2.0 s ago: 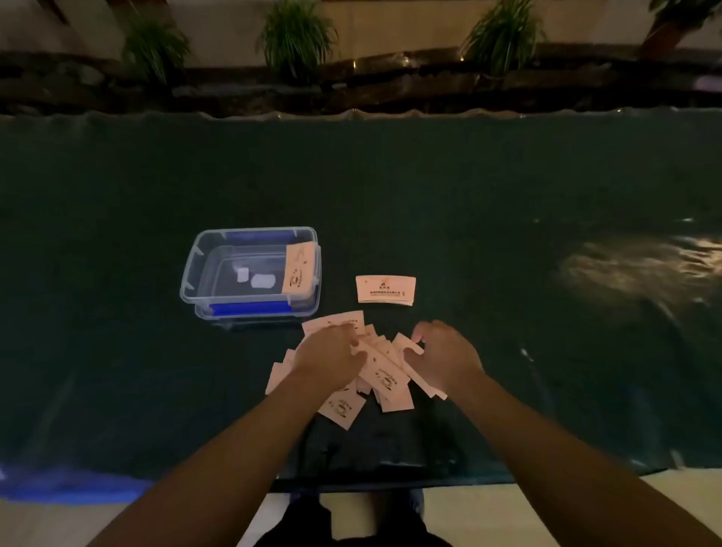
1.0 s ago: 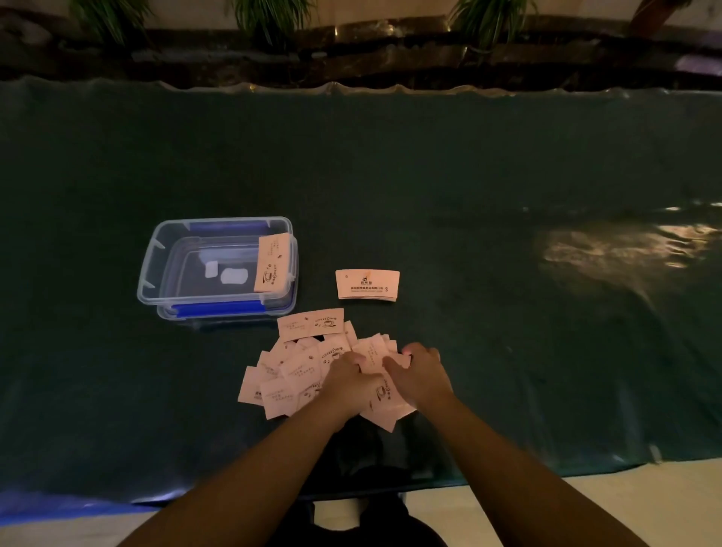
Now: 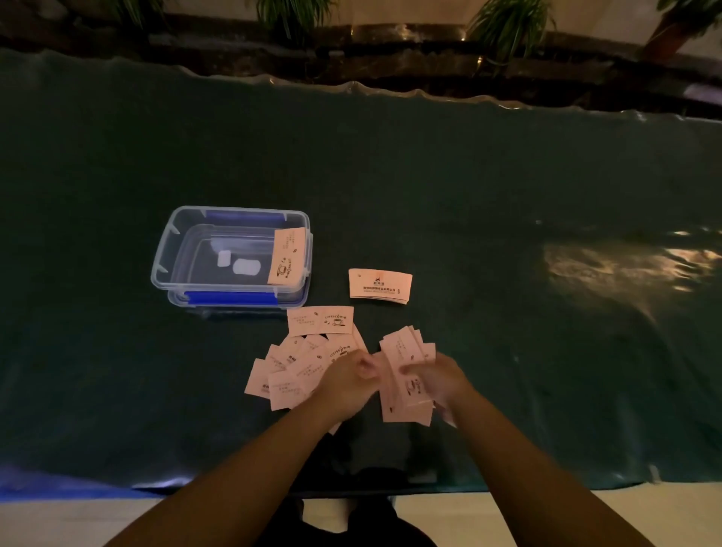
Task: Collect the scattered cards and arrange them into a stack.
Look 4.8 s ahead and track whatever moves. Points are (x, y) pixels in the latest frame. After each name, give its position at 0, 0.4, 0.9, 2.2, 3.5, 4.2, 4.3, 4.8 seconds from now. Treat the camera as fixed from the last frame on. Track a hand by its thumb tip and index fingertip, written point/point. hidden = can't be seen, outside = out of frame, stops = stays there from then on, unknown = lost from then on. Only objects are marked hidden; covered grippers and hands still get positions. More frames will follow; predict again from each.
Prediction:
bunch of pink printed cards: (407, 374) (408, 355) (364, 355) (366, 358) (370, 370) (379, 347) (379, 345) (329, 369)
left hand: (380, 376)/(382, 368) (330, 381)/(317, 340) (336, 374)/(332, 326) (322, 339)/(327, 296) (356, 367)/(373, 339) (288, 419)/(295, 358) (288, 414)/(296, 360) (293, 394)/(282, 357)
right hand: (400, 371)/(406, 359) (400, 352)/(405, 340) (355, 357)/(358, 346) (361, 352)/(371, 338) (365, 368)/(365, 357) (382, 350)/(382, 335) (381, 348)/(381, 332) (338, 364)/(341, 345)

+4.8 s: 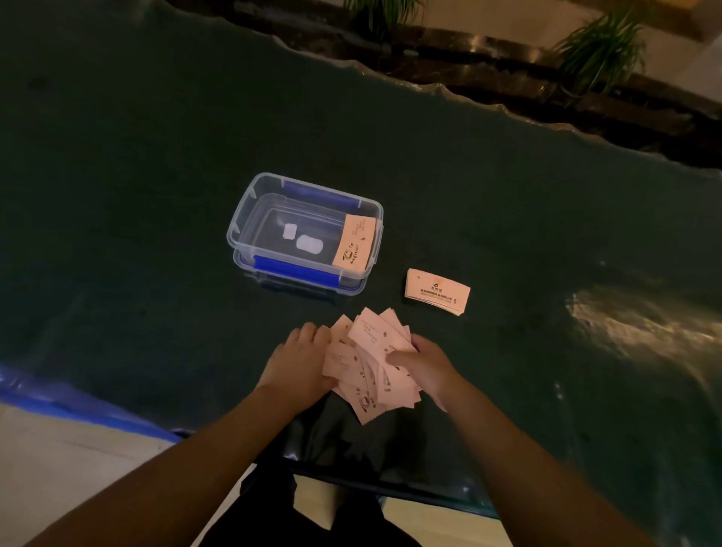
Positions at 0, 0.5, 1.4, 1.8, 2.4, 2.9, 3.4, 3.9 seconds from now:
bunch of pink printed cards: (375, 362) (363, 363) (381, 365) (389, 362) (411, 362) (430, 369) (433, 373) (420, 368)
left hand: (336, 378)/(330, 340) (340, 388)/(333, 384) (372, 375)/(361, 360) (365, 363)/(356, 351) (379, 358)/(383, 350) (387, 348)/(383, 344) (384, 362)/(359, 318) (383, 387)/(387, 369)
right hand: (386, 360)/(388, 342) (377, 359)/(386, 343) (384, 371)/(398, 344) (391, 358)/(395, 347) (412, 363)/(412, 350) (434, 371)/(431, 357) (436, 373)/(437, 366) (419, 367)/(420, 354)

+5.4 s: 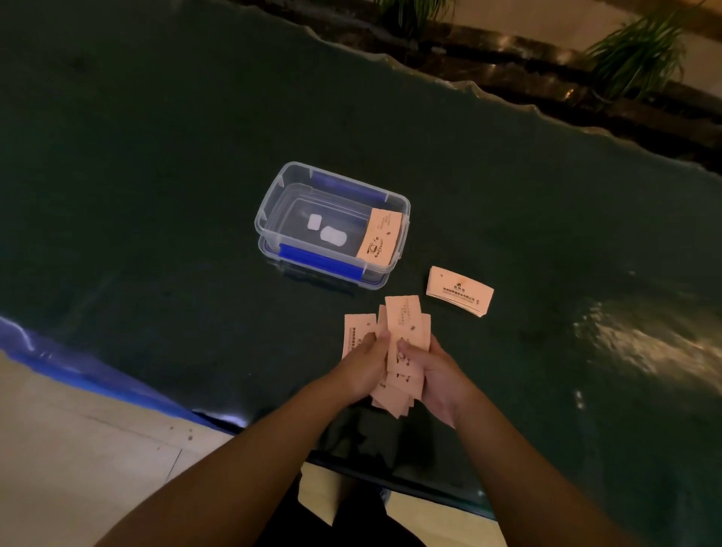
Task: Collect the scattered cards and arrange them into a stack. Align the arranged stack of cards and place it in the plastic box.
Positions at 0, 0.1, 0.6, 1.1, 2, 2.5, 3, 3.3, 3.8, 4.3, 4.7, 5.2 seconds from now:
bunch of pink printed cards: (402, 352) (398, 349) (367, 340) (354, 339) (461, 313) (482, 324) (473, 285) (464, 290) (466, 291) (461, 287) (469, 302) (456, 307)
left hand: (388, 326)/(402, 345) (375, 328)/(381, 348) (357, 320)/(349, 327) (352, 317)/(350, 325) (467, 309)/(456, 299) (476, 317)/(457, 304) (460, 273)/(450, 273) (452, 278)/(444, 277) (458, 283)/(445, 278) (468, 279)/(450, 268) (481, 322)/(470, 280) (459, 343)/(456, 278)
right hand: (397, 348)/(405, 325) (392, 345)/(397, 326) (357, 330)/(377, 319) (354, 332)/(371, 309) (516, 322)/(494, 311) (498, 325)/(500, 313) (480, 282)/(481, 279) (469, 285)/(473, 286) (478, 283)/(480, 285) (478, 299)/(477, 290) (475, 338)/(474, 296) (447, 352)/(461, 294)

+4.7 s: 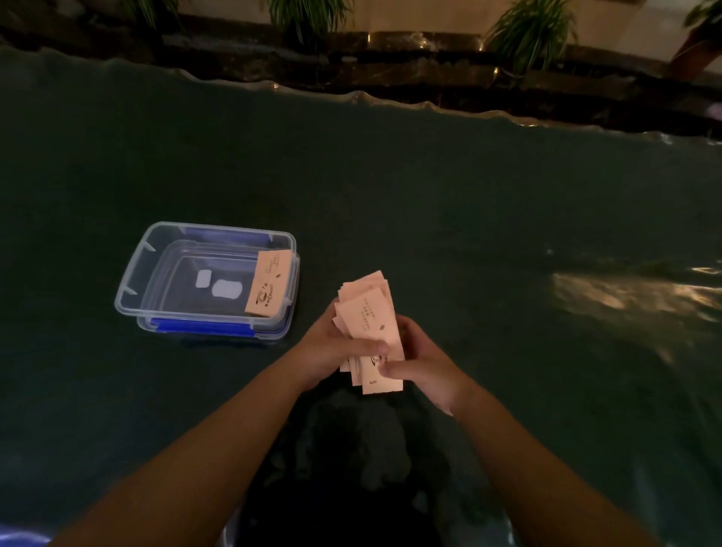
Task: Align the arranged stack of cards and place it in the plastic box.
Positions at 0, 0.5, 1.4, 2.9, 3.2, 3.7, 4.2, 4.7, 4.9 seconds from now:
bunch of pink printed cards: (370, 334) (364, 340) (363, 343) (352, 341) (352, 338) (360, 343) stops
left hand: (380, 357)/(369, 309) (369, 380)/(358, 308) (383, 384)/(342, 299) (367, 371)/(359, 321) (366, 367)/(358, 320) (369, 367)/(362, 332) (351, 378)/(342, 311) (342, 322)/(339, 310) (336, 321)/(341, 310)
right hand: (379, 374)/(379, 323) (361, 393)/(371, 322) (366, 323)/(372, 308) (341, 334)/(359, 315) (338, 328)/(357, 312) (364, 380)/(391, 327) (365, 386)/(392, 320) (395, 336)/(399, 321) (397, 333)/(398, 320)

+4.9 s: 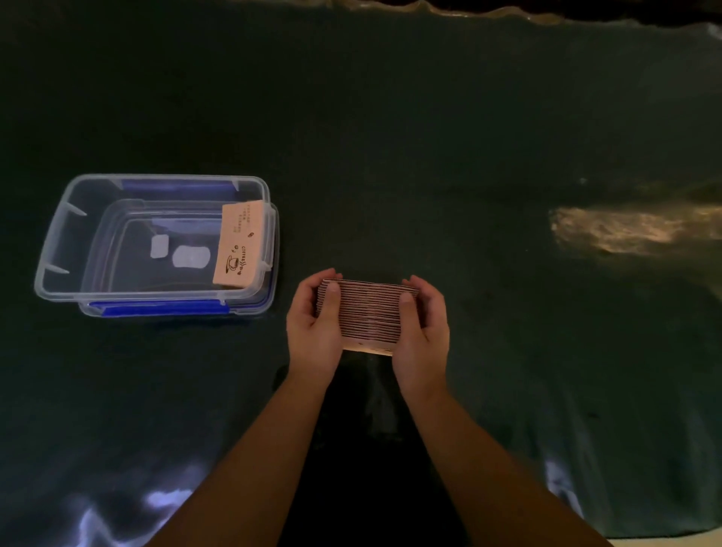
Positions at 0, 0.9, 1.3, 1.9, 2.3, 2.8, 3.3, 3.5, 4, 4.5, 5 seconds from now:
bunch of pink printed cards: (367, 316) (369, 315) (370, 315) (368, 317) (369, 316) (352, 285) (240, 238) (174, 229) (67, 183) (128, 217) (183, 236)
left hand: (331, 286)/(336, 273) (324, 279)/(350, 267) (332, 280)/(351, 266) (315, 284)/(345, 290) (308, 281)/(348, 290) (291, 249)/(318, 240) (234, 240)/(245, 213) (162, 217)/(198, 201) (60, 174)/(104, 160) (130, 202)/(152, 204) (184, 217)/(201, 229)
right hand: (408, 295)/(408, 279) (416, 289)/(411, 267) (412, 286)/(396, 280) (405, 289)/(396, 279) (369, 359)/(383, 288) (343, 332)/(376, 260) (227, 258)/(270, 222) (147, 229)/(189, 165) (19, 164)/(79, 119) (108, 211)/(118, 193) (172, 243)/(186, 220)

